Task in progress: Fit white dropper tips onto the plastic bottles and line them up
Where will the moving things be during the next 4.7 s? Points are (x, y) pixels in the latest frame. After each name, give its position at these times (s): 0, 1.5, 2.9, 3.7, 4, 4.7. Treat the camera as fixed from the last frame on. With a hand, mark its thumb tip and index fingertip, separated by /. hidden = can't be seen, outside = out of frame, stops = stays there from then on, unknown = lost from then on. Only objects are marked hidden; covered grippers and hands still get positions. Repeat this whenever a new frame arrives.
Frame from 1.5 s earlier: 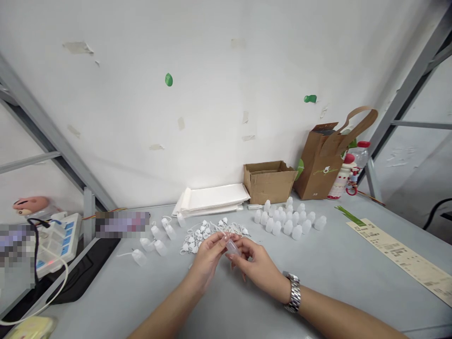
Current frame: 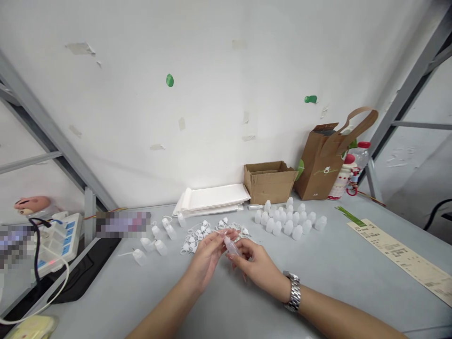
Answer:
small translucent plastic bottle: (232, 248) (229, 256) (227, 262) (226, 264) (227, 263) (229, 257)
white dropper tip cap: (227, 240) (221, 247) (219, 254) (218, 257) (219, 255) (221, 250)
left hand: (225, 232)/(232, 231) (210, 223)/(218, 223) (222, 230)/(232, 236) (219, 228)/(228, 234) (219, 227)/(227, 234) (213, 226)/(221, 229)
right hand: (228, 254)/(230, 255) (225, 264)/(231, 265) (225, 271)/(232, 271) (224, 274)/(229, 275) (225, 273)/(229, 274) (228, 266)/(235, 267)

